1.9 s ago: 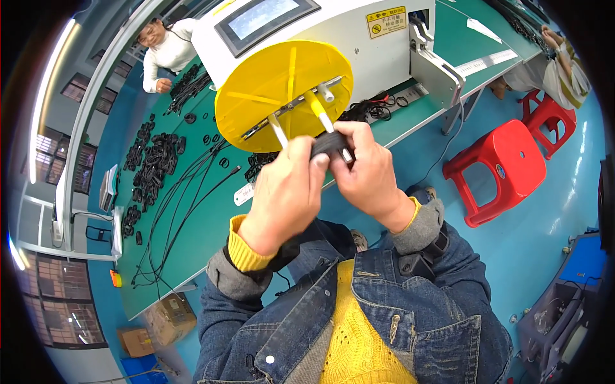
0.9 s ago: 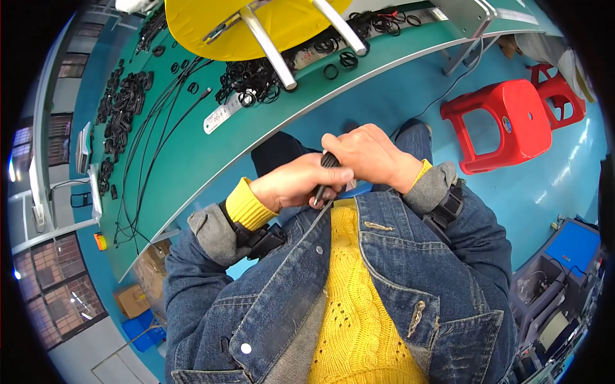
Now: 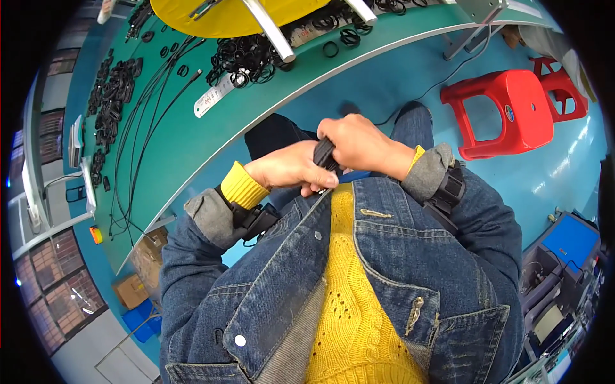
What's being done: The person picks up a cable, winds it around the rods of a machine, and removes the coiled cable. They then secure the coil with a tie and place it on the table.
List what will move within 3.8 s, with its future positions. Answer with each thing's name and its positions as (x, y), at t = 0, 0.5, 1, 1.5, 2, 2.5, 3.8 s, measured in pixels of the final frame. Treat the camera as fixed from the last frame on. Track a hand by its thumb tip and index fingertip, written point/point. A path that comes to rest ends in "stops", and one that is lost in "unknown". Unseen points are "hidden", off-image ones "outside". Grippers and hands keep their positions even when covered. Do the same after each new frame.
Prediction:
black cable: (324, 156) (304, 141) (258, 105) (281, 123) (309, 134) (279, 140) hidden
small black elastic tie: hidden hidden (285, 88) (317, 144) (322, 150) hidden hidden
left hand: (340, 169)/(336, 176) (322, 161)/(318, 166) (290, 110)/(290, 116) (300, 135)/(301, 138) (330, 155)/(324, 148) (292, 158)/(284, 143) (125, 91)/(122, 84)
right hand: (329, 143)/(331, 136) (322, 133)/(310, 121) (290, 88)/(299, 93) (320, 145)/(313, 148) (313, 150)/(290, 110) (252, 151)/(270, 121) (282, 185)/(295, 175)

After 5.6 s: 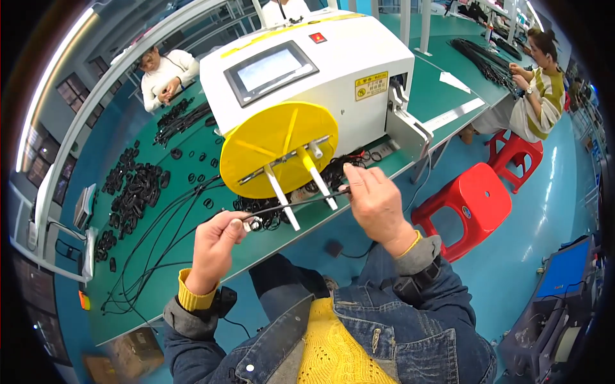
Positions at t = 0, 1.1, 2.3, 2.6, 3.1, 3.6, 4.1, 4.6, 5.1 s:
black cable: (216, 233) (198, 269) (250, 213) (263, 216) (297, 202) (317, 192) (317, 188) (324, 199) (324, 271)
left hand: (244, 222)/(251, 220) (262, 193)/(261, 186) (251, 224)/(246, 213) (253, 237)/(248, 225) (294, 225)/(287, 211) (303, 210)/(285, 172) (303, 206)/(295, 172) (319, 217)/(312, 201) (320, 263)/(322, 255)
right hand: (354, 191)/(347, 169) (313, 168)/(316, 167) unknown

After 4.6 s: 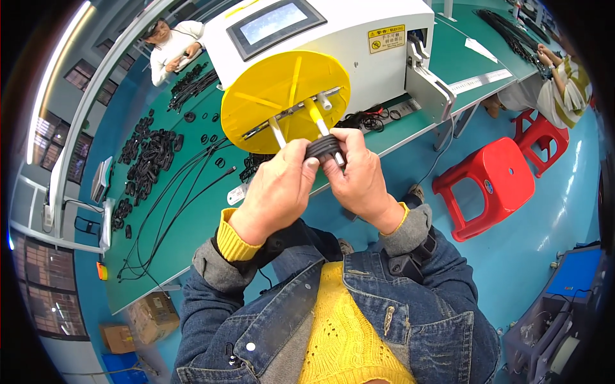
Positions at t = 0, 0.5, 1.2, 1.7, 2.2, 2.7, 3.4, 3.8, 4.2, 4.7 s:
black cable: (323, 147) (327, 230) (322, 243) (325, 238) (325, 228) (327, 223) (329, 219) (330, 216) (321, 203) (278, 202)
small black elastic tie: hidden hidden hidden hidden hidden hidden hidden hidden (372, 140) (293, 224)
left hand: (315, 166)/(308, 149) (320, 221)/(325, 212) (341, 224)/(337, 241) (338, 246)/(330, 250) (333, 236)/(330, 246) (334, 238)/(331, 243) (334, 245)/(331, 244) (341, 226)/(337, 223) (335, 210)/(335, 209) (290, 204)/(291, 208)
right hand: (324, 159)/(333, 133) (336, 218)/(333, 208) (334, 225)/(335, 218) (333, 227)/(331, 221) (329, 227)/(329, 221) (331, 225)/(327, 217) (314, 227)/(325, 222) (376, 129)/(379, 127) (376, 140)/(377, 145) (300, 244)/(298, 246)

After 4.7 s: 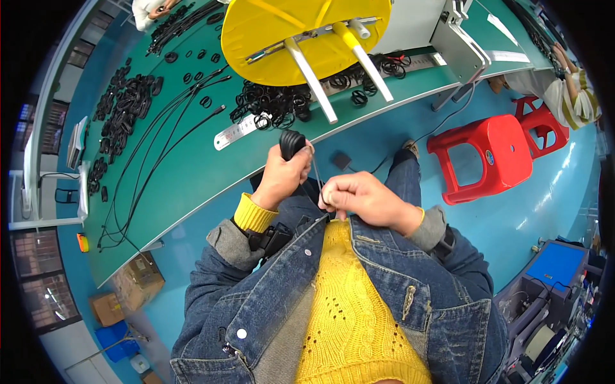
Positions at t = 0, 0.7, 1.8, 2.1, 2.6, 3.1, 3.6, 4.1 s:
black cable: (291, 145) (326, 174) (233, 204) hidden hidden hidden hidden hidden
black cable: (157, 165) (157, 165) (157, 165) (157, 165) (136, 194) (165, 209) (276, 139) (287, 49)
left hand: (308, 148)/(308, 152) (335, 183)/(332, 172) (238, 216)/(238, 218) (117, 147)/(118, 142) (162, 164)/(159, 163) (183, 208)/(179, 203) (296, 171)/(294, 165) (303, 55)/(301, 53)
right hand: (331, 202)/(326, 205) (331, 188)/(320, 156) (263, 214)/(279, 205) (280, 214)/(292, 207) (283, 222)/(290, 214) (254, 213)/(232, 195) (391, 153)/(392, 141) (379, 52)/(384, 49)

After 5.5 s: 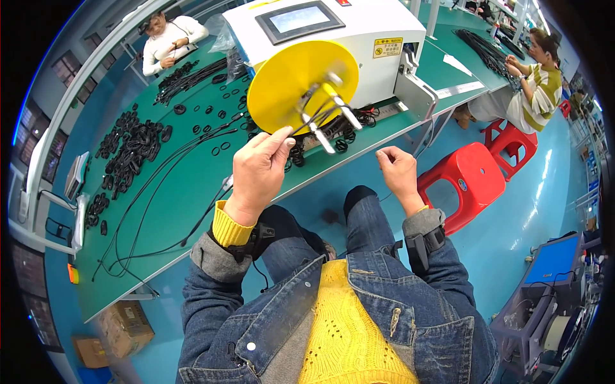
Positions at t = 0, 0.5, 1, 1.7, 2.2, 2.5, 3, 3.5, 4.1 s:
black cable: (306, 124) (348, 101) (444, 83) (479, 87) (480, 95) (438, 156) (382, 202) (372, 201) (359, 205)
left hand: (293, 143)/(289, 131) (325, 136)/(322, 123) (349, 122)/(330, 96) (363, 127)/(353, 105) (364, 123)/(351, 121) (385, 171)/(371, 171) (361, 183)/(372, 203) (366, 200)/(357, 220) (360, 219)/(350, 232)
right hand: (378, 153)/(380, 156) (376, 151)/(377, 154) (361, 128)/(374, 99) (361, 126)/(371, 97) (363, 125)/(373, 106) (379, 167)/(386, 152) (355, 197)/(357, 189) (354, 203)/(355, 196) (347, 211)/(345, 206)

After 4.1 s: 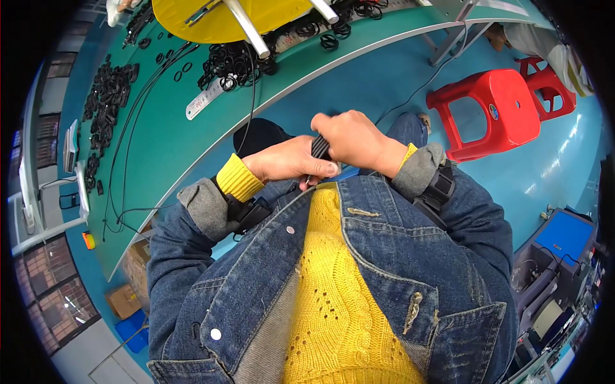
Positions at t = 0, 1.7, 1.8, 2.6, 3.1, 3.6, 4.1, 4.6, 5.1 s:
black cable: (320, 147) (296, 130) (294, 131) (304, 106) (311, 88) (299, 76) (258, 87) (311, 113) (319, 111)
small black elastic tie: hidden hidden hidden hidden hidden outside (284, 117) (315, 121) hidden
left hand: (338, 156)/(325, 173) (297, 151)/(301, 144) (299, 152)/(303, 143) (325, 134)/(332, 122) (337, 99)/(332, 104) (332, 82)/(329, 87) (287, 94)/(287, 98) (325, 144)/(323, 143) (317, 129)/(337, 126)
right hand: (325, 137)/(322, 129) (270, 127)/(293, 123) (269, 128)/(291, 126) (279, 107)/(302, 105) outside outside (302, 139)/(295, 140) (323, 122)/(302, 92) (321, 99)/(325, 95)

